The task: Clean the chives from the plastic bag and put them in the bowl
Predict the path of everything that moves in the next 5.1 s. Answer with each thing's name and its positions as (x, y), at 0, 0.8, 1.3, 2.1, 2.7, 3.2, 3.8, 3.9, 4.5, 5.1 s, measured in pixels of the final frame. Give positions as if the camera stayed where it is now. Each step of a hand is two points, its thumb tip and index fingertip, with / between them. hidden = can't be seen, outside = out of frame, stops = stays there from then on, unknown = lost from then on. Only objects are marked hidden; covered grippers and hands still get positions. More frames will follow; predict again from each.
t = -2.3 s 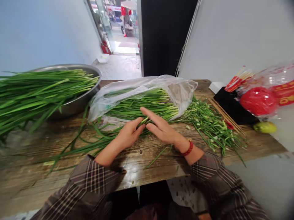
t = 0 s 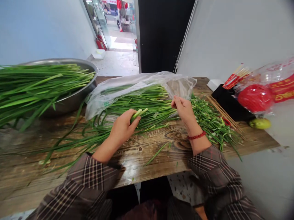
bunch of green chives: (107, 136) (100, 136) (102, 135) (103, 133) (103, 132) (107, 132) (109, 133) stops
left hand: (140, 118)/(137, 120) (132, 111)/(132, 115) (141, 118)/(143, 116) unknown
right hand: (174, 97)/(171, 106) (165, 111)/(162, 110) (159, 118)/(158, 118) (173, 100)/(169, 101) (171, 106)/(170, 107) (156, 111)/(154, 114) (155, 111)/(154, 112) (147, 119)/(147, 110) (160, 111)/(155, 109) (154, 112)/(154, 114)

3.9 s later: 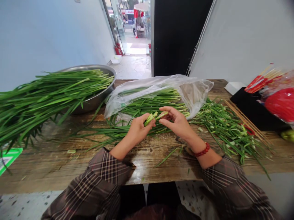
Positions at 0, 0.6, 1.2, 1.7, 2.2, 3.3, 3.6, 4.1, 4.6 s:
left hand: (155, 120)/(154, 126) (154, 122)/(149, 127) (155, 123)/(151, 127) (153, 121)/(150, 126) (155, 123)/(153, 126) (155, 123)/(154, 125) (147, 123)/(151, 119) (152, 124)/(151, 105) (156, 124)/(160, 106)
right hand: (159, 120)/(159, 111) (172, 113)/(167, 110) (167, 113)/(166, 116) (171, 121)/(169, 118) (159, 135)/(157, 108) (163, 119)/(161, 121) (165, 124)/(162, 119) (153, 128)/(157, 107) (160, 116)/(150, 115)

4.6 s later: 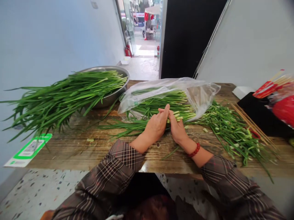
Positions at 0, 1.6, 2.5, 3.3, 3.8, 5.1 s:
bunch of green chives: (142, 125) (231, 89) (133, 116) (76, 92) (68, 90) (85, 73)
left hand: (164, 121)/(169, 105) (128, 71)/(135, 75) (152, 116)/(149, 118) (105, 96)/(91, 77) (96, 98)/(89, 78) (117, 88)/(115, 77)
right hand: (169, 113)/(160, 112) outside (241, 89)/(201, 86) (212, 106)/(203, 104) (205, 108)/(200, 106) (198, 102)/(194, 103)

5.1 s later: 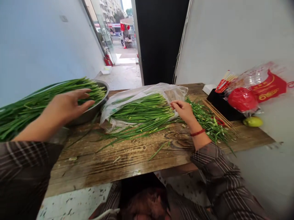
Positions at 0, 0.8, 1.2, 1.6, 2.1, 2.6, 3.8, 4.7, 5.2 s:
small bunch of green chives: (142, 127) (148, 122) (149, 124) (146, 125) (132, 134) (129, 135) (124, 138) (128, 138) (128, 139)
left hand: (96, 104)/(92, 93) (143, 115)/(144, 113) (148, 120)/(150, 119) (146, 119)/(148, 117) (153, 123)/(150, 130) (150, 122)/(149, 126) (149, 119)/(149, 122) (154, 124)/(152, 131) (154, 124)/(153, 129)
right hand: (172, 104)/(169, 105) (168, 111)/(167, 113) (166, 109)/(166, 114) (165, 109)/(165, 115) (158, 120)/(157, 118) (164, 118)/(165, 120) (172, 118)/(171, 118) (163, 112)/(162, 119) (157, 122)/(157, 113)

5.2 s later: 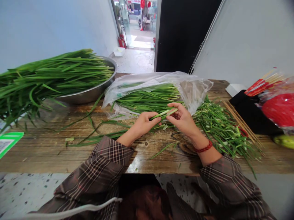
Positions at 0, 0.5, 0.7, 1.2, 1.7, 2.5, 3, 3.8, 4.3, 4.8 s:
small bunch of green chives: (129, 130) (130, 129) (131, 129) (130, 130) (129, 130) (129, 128) (125, 127) (121, 125) (126, 124) (125, 124)
left hand: (162, 119)/(160, 125) (162, 119)/(163, 121) (163, 119)/(163, 122) (158, 117)/(154, 120) (161, 120)/(157, 123) (157, 117)/(155, 120) (154, 113)/(153, 117) (152, 109)/(153, 111) (156, 112)/(159, 110) (155, 114)/(154, 116)
right hand: (166, 117)/(168, 107) (168, 120)/(167, 107) (169, 119)/(169, 106) (184, 109)/(182, 108) (167, 117)/(167, 118) (173, 114)/(167, 103) (191, 102)/(186, 99) (182, 106)/(181, 109) (181, 105)/(180, 110) (186, 102)/(183, 103)

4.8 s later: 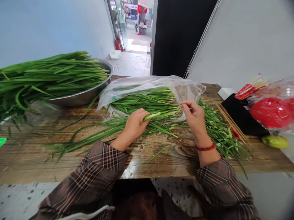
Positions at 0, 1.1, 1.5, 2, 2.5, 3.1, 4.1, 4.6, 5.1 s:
small bunch of green chives: (120, 127) (120, 129) (124, 129) (107, 121) (122, 126) (119, 126) (118, 124) (107, 124) (101, 124)
left hand: (151, 118)/(150, 120) (151, 117)/(152, 118) (156, 122)/(157, 119) (139, 110)/(138, 104) (153, 127)/(162, 122) (151, 120)/(151, 122) (148, 118)/(151, 116) (132, 102)/(134, 102) (129, 100)/(131, 97)
right hand: (181, 106)/(179, 106) (172, 113)/(170, 113) (169, 114)/(165, 117) (168, 125)/(171, 127) (167, 120)/(167, 118) (177, 117)/(176, 117) (184, 106)/(181, 111) (196, 122)/(194, 116) (123, 146)/(124, 135)

